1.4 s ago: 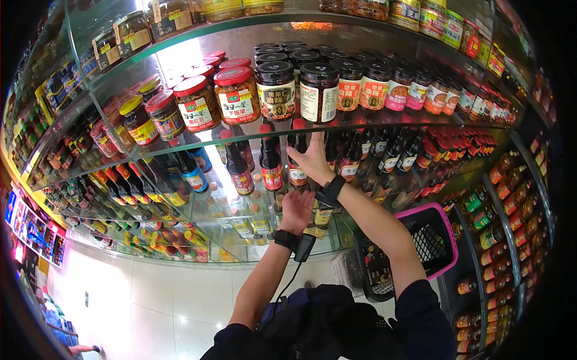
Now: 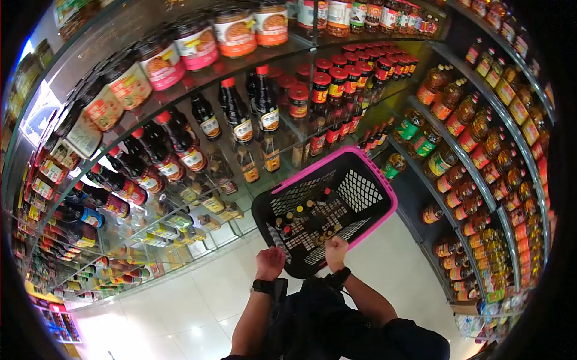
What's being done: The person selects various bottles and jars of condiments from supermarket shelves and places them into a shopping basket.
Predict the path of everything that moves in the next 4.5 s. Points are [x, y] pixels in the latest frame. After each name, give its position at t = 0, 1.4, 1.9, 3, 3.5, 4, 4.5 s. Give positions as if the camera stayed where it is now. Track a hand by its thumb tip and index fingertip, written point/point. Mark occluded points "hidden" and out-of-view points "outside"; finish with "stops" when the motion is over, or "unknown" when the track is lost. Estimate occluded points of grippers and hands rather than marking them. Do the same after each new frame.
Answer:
dark bottle with maroon label and gold cap: [313, 211] [325, 199] [328, 209] [303, 249] [275, 257] [222, 260] [221, 212]
left hand: [270, 248]/[272, 248] [306, 233]/[309, 234] [306, 222]/[316, 220] [282, 260]/[293, 252] [251, 267]/[261, 261] [200, 263]/[209, 260] [209, 219]/[217, 218]
right hand: [328, 240]/[334, 246] [322, 192]/[326, 189] [337, 167]/[341, 173] [311, 214]/[308, 215] [285, 225]/[281, 226] [229, 233]/[230, 233] [222, 196]/[225, 195]

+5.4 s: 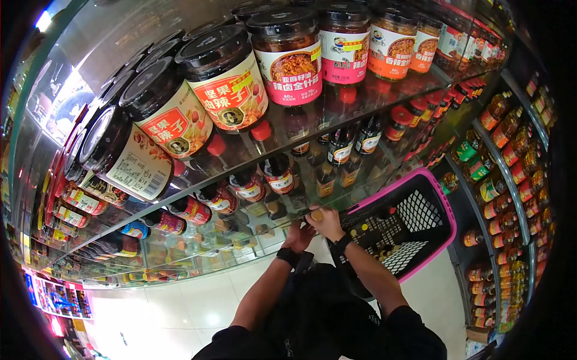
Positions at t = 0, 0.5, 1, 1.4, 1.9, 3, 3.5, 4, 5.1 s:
dark bottle with maroon label and gold cap: [309, 220] [304, 212] [299, 206] [298, 204] [302, 204] [302, 204] [301, 206] stops
left hand: [300, 216]/[309, 212] [298, 211]/[307, 210] [294, 210]/[303, 208] [292, 208]/[301, 208] [291, 210]/[301, 209] [290, 212]/[299, 208] [290, 211]/[300, 207] [293, 212]/[301, 210] [306, 316]/[307, 314]
right hand: [309, 214]/[313, 208] [301, 206]/[305, 200] [295, 201]/[300, 194] [295, 200]/[303, 189] [304, 180]/[308, 175] [294, 175]/[295, 173] [308, 194]/[309, 188] [309, 195]/[307, 192] [353, 305]/[350, 307]

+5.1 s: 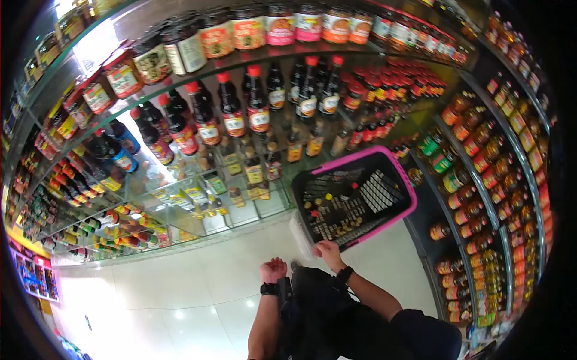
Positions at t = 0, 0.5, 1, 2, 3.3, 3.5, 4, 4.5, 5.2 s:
red-capped dark vinegar bottle with white label: [350, 191] [350, 191] [350, 191] [366, 185] [375, 189] [381, 191] [375, 188] [325, 126] [294, 100]
left hand: [271, 261]/[272, 257] [324, 226]/[325, 228] [370, 213]/[366, 213] [380, 197]/[379, 199] [383, 187]/[384, 184] [380, 195]/[382, 195] [387, 191]/[394, 190] [312, 140]/[324, 137] [287, 119]/[294, 116]
right hand: [318, 243]/[316, 246] [355, 232]/[351, 233] [390, 181]/[388, 183] [376, 164]/[377, 163] [386, 160]/[386, 163] [397, 161]/[397, 162] [382, 167]/[383, 165] [337, 100]/[337, 100] [287, 79]/[288, 79]

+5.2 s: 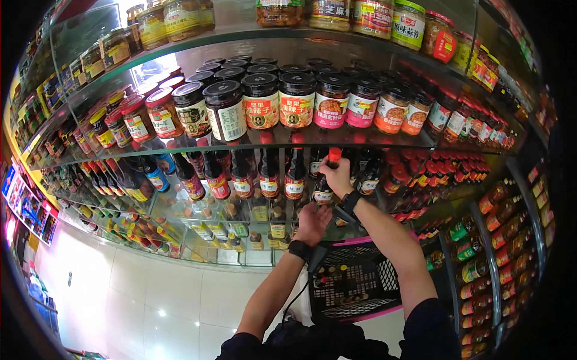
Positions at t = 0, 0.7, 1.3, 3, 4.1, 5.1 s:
red-capped soy sauce bottle with green label: hidden hidden hidden [324, 280] [383, 263] [376, 291]
left hand: [313, 201]/[321, 199] [307, 193]/[310, 193] [320, 213]/[325, 210] [335, 290]/[338, 290] [374, 270]/[383, 269] [347, 290]/[354, 293]
right hand: [322, 165]/[323, 165] [314, 152]/[317, 146] [335, 174]/[342, 149] [326, 269]/[326, 271] [405, 227]/[404, 232] [407, 261]/[405, 267]

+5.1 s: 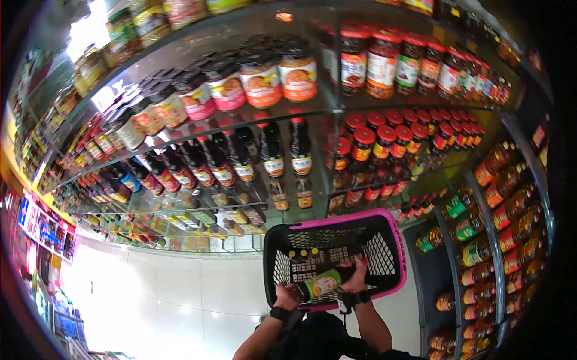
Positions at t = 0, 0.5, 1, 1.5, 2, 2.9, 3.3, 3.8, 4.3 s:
red-capped soy sauce bottle with green label: [323, 283] [289, 311] [222, 317] [177, 298] [142, 254] [125, 198] [126, 188] [120, 182] [120, 174]
left hand: [286, 280]/[294, 283] [252, 313]/[263, 314] [200, 335]/[198, 325] [161, 308]/[163, 302] [130, 263]/[136, 260] [116, 213]/[120, 211] [118, 201]/[123, 200] [119, 194]/[124, 195] [117, 188]/[122, 186]
right hand: [355, 254]/[353, 261] [312, 296]/[310, 300] [214, 302]/[216, 306] [161, 275]/[163, 278] [113, 226]/[115, 228] [94, 176]/[95, 179] [95, 167]/[96, 170] [101, 163]/[102, 164] [102, 156]/[105, 158]

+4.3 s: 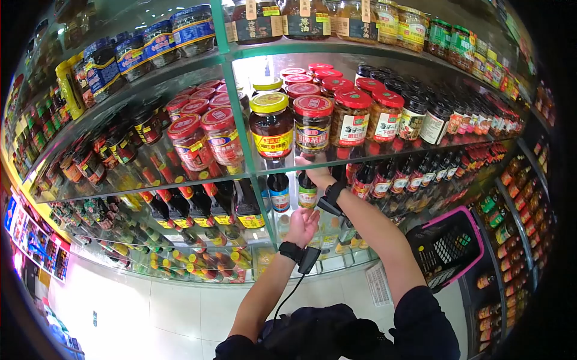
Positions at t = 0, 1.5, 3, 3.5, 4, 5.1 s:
amber bottle with orange label: hidden hidden [434, 264] [434, 264] [440, 256] [475, 216]
left hand: [306, 207]/[311, 204] [296, 253]/[300, 252] [454, 256]/[455, 257] [448, 243]/[450, 244] [451, 254]/[450, 256] [473, 217]/[476, 218]
right hand: [297, 157]/[300, 160] [351, 250]/[347, 251] [471, 287]/[471, 285] [477, 238]/[476, 237] [445, 247]/[445, 247] [488, 192]/[489, 195]

